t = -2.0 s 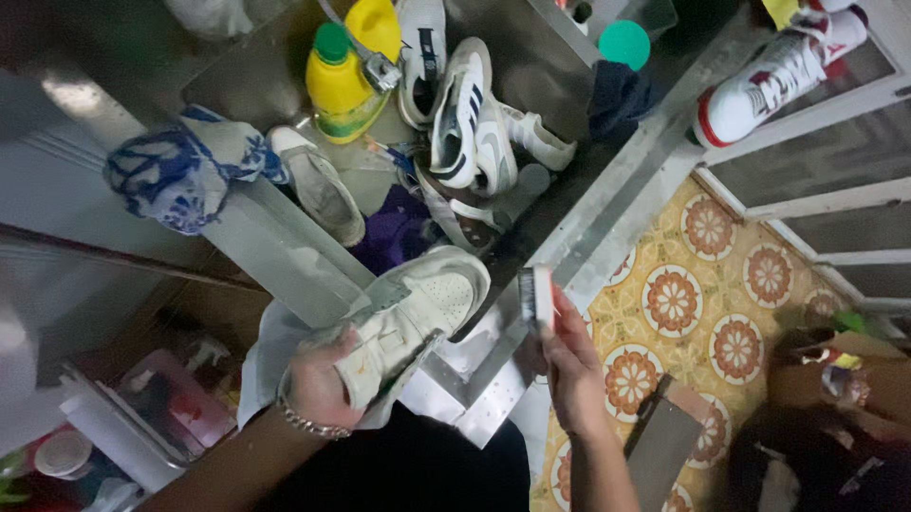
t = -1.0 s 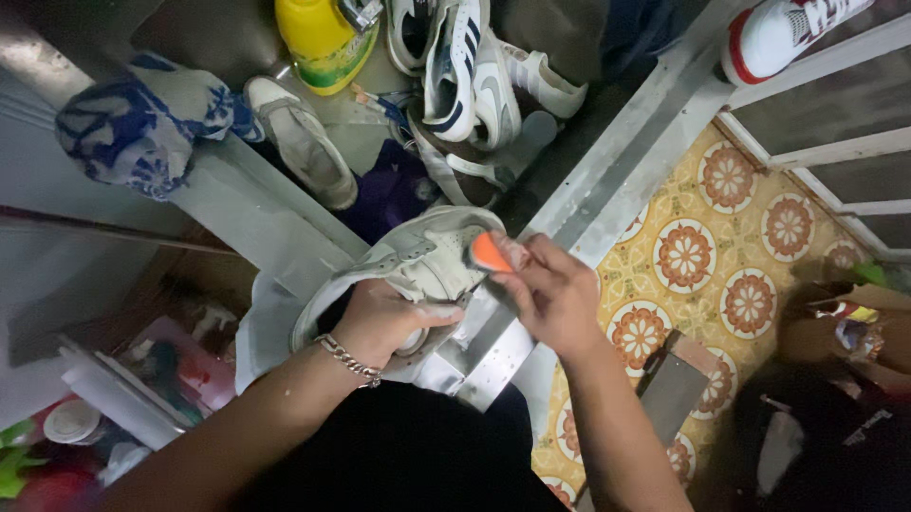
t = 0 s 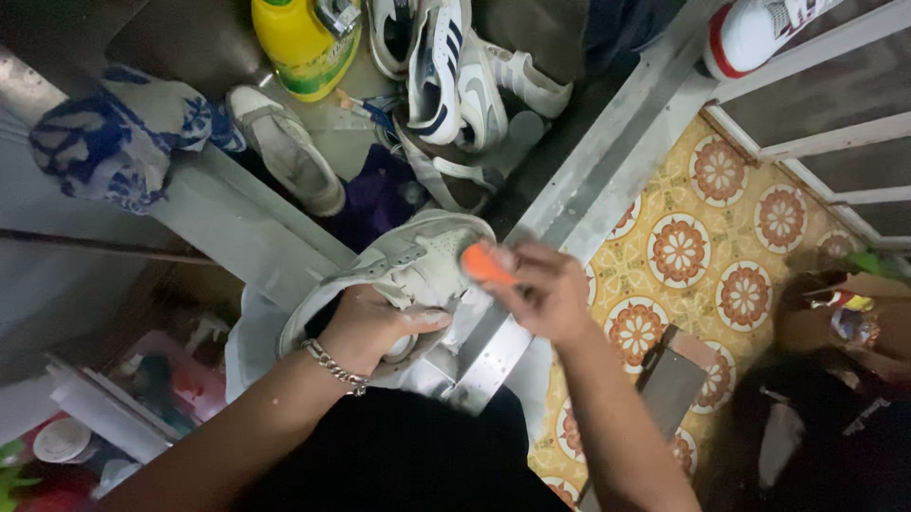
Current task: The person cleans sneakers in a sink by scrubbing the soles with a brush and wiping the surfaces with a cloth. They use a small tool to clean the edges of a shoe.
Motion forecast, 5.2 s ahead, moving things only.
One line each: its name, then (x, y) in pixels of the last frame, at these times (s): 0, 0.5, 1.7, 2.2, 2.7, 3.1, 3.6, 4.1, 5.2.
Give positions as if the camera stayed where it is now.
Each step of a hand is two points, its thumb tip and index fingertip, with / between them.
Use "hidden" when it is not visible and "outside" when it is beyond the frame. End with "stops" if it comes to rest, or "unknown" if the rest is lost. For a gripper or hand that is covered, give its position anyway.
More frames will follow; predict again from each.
white sneaker with grey swoosh: (391, 277) (394, 281) (394, 279) (392, 280) (390, 276) (388, 282) (382, 286) (379, 282) (376, 291)
orange scrub brush: (488, 266) (482, 287) (485, 293) (495, 295) (480, 281) (480, 271) (483, 277) (417, 309) (467, 261)
left hand: (441, 322)/(440, 277) (439, 323)/(440, 276) (422, 312)/(426, 266) (420, 314)/(423, 271) (423, 312)/(426, 270) (421, 317)/(426, 266) (415, 317)/(421, 288) (417, 320)/(425, 284) (413, 329)/(431, 288)
right hand: (482, 283)/(482, 252) (477, 303)/(474, 287) (482, 303)/(482, 296) (497, 312)/(501, 287) (476, 300)/(475, 285) (477, 292)/(479, 272) (481, 296)/(470, 276) (431, 339)/(426, 303) (465, 284)/(470, 269)

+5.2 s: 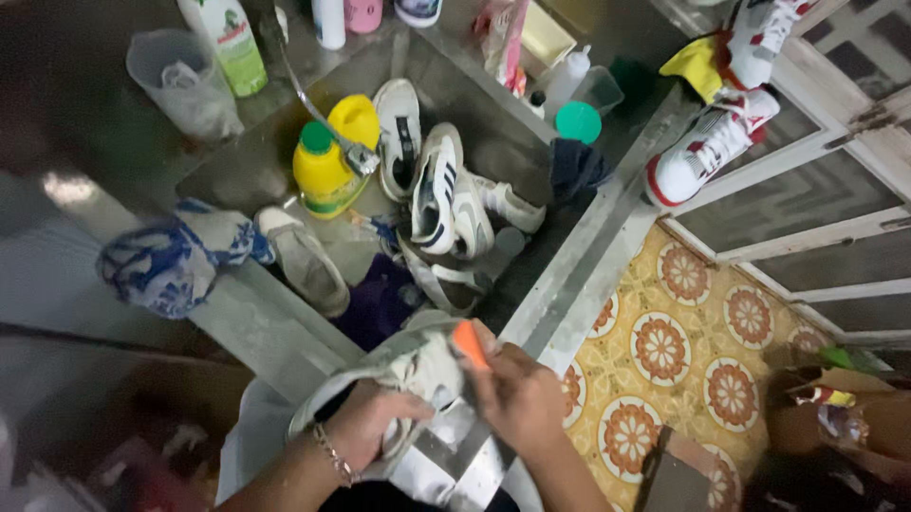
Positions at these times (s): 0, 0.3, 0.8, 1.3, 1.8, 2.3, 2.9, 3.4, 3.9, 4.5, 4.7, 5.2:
white sneaker with grey swoosh: (391, 374) (392, 381) (384, 395) (382, 406) (387, 402) (386, 420) (385, 413) (382, 411) (382, 413) (385, 413) (383, 405) (379, 400)
orange scrub brush: (470, 346) (462, 355) (485, 348) (480, 375) (470, 396) (493, 402) (502, 393) (493, 390) (474, 385) (493, 373) (500, 375) (484, 399)
left hand: (423, 408)/(438, 372) (423, 418)/(435, 387) (433, 437)/(443, 417) (442, 450)/(440, 403) (431, 427)/(448, 386) (441, 448)/(448, 395) (437, 444)/(447, 393) (430, 443)/(445, 397) (442, 463)/(452, 398) (445, 468)/(447, 408) (444, 461)/(447, 406) (437, 454)/(438, 404)
right hand: (469, 365)/(472, 352) (463, 369)/(457, 351) (483, 362)/(494, 328) (485, 395)/(474, 379) (469, 414)/(478, 386) (487, 409)/(494, 387) (500, 400)/(509, 376) (491, 405)/(492, 379) (478, 409)/(479, 385) (487, 393)/(485, 372) (496, 388)/(489, 373) (478, 416)/(494, 377)

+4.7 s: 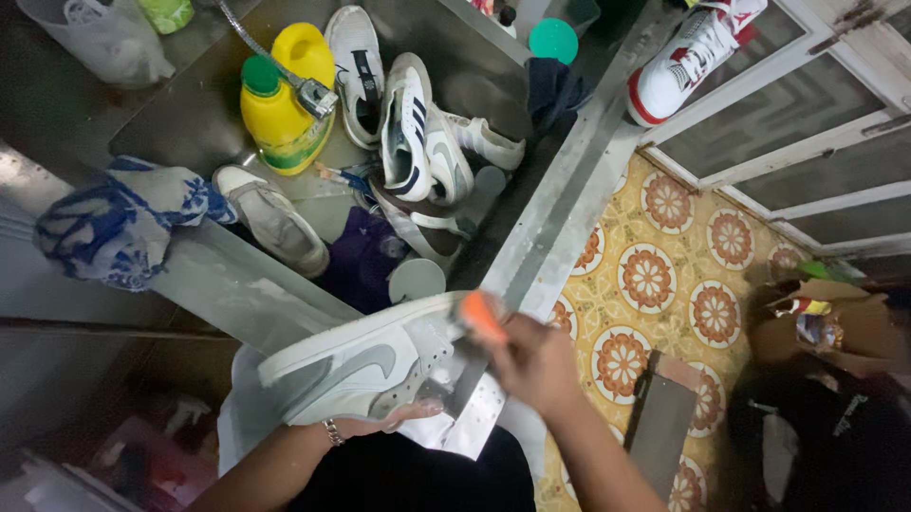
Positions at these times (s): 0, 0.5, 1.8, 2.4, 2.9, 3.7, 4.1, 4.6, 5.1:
white sneaker with grey swoosh: (367, 364) (361, 359) (367, 358) (385, 363) (386, 366) (374, 356) (302, 332) (291, 345) (381, 321)
orange scrub brush: (483, 320) (467, 346) (436, 350) (424, 347) (407, 346) (424, 354) (399, 262) (414, 286) (436, 321)
left hand: (435, 412)/(434, 358) (426, 406)/(423, 357) (405, 377)/(428, 366) (365, 318)/(409, 322) (363, 321)/(420, 326) (328, 326)/(374, 358) (271, 348)/(291, 314) (301, 365)/(313, 328) (371, 347)/(396, 310)
right hand: (479, 334)/(471, 320) (463, 364)/(476, 323) (442, 374)/(442, 340) (428, 369)/(423, 347) (413, 374)/(416, 329) (426, 381)/(429, 333) (410, 272)/(407, 260) (418, 303)/(404, 296) (445, 355)/(439, 293)

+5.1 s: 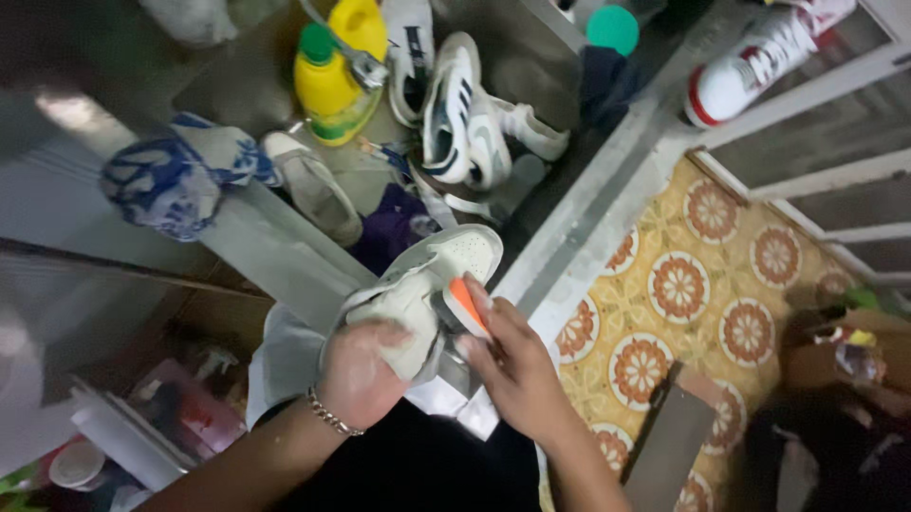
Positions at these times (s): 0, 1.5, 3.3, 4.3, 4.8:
white sneaker with grey swoosh: (413, 302) (450, 317) hidden (411, 332) (413, 322)
orange scrub brush: (467, 309) (422, 389) hidden (447, 311) (444, 334)
left hand: (401, 325)/(428, 292) (408, 291)/(463, 294) unknown
right hand: (471, 342)/(473, 281) (465, 381)/(472, 369) unknown

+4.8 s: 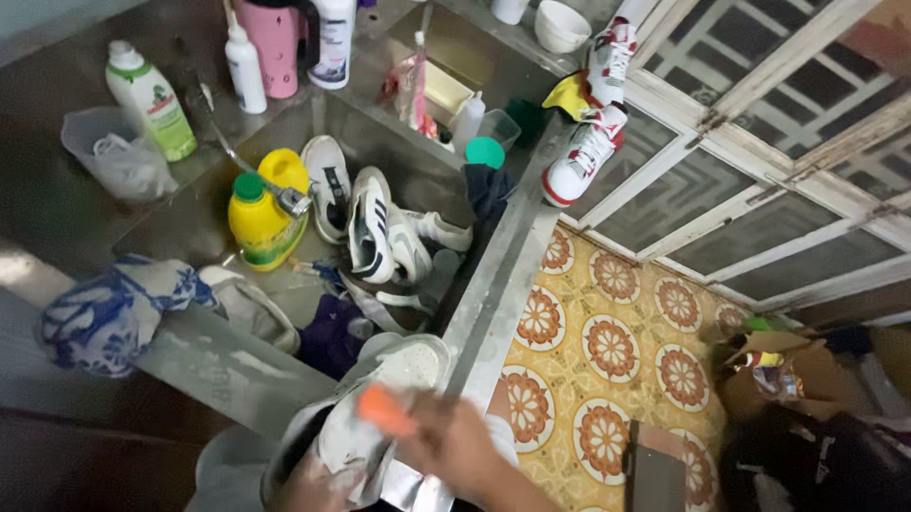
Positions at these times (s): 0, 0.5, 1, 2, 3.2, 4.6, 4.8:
white sneaker with grey swoosh: (359, 420) (375, 400) (364, 420) (382, 377) (363, 366) (325, 372) (322, 375)
orange scrub brush: (387, 412) (360, 446) (397, 381) (374, 424) hidden (333, 398) (348, 369)
left hand: (359, 429)/(365, 401) (374, 455)/(387, 421) (368, 475)/(382, 423) (350, 444)/(375, 395) (352, 417)/(378, 374) (276, 392)/(323, 365) (278, 387)/(330, 364)
right hand: (390, 442)/(390, 426) (391, 451)/(398, 432) (398, 401)/(394, 367) (401, 432)/(392, 410) (574, 185)/(592, 188) (351, 413)/(333, 380) (355, 389)/(345, 366)

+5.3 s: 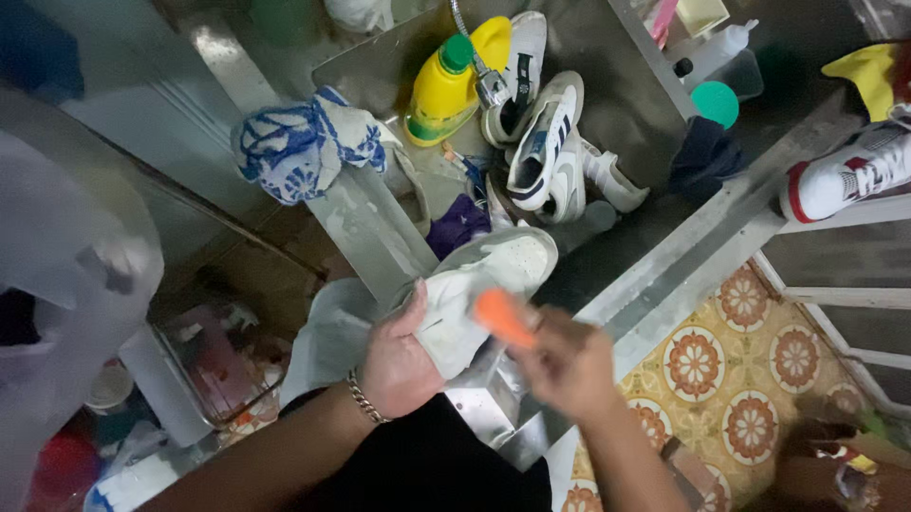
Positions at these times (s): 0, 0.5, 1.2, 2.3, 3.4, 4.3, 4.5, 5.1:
white sneaker with grey swoosh: (463, 296) (468, 297) (436, 279) (463, 304) (469, 304) (482, 309) (484, 298) (479, 306)
orange scrub brush: (504, 319) (440, 388) hidden (485, 304) (465, 341) (535, 302) (505, 315) (503, 327)
left hand: (414, 288)/(473, 297) (422, 285)/(476, 293) (408, 278)/(431, 269) (460, 343)/(465, 314) (444, 345)/(453, 299) (485, 347)/(496, 291) (481, 352)/(500, 295) (470, 351)/(483, 292)
right hand: (487, 353)/(487, 329) (480, 391)/(481, 372) (509, 290)/(511, 284) (481, 329)/(481, 304) (483, 357)/(486, 317) (523, 322)/(545, 283) (498, 331)/(517, 287) (496, 345)/(503, 309)

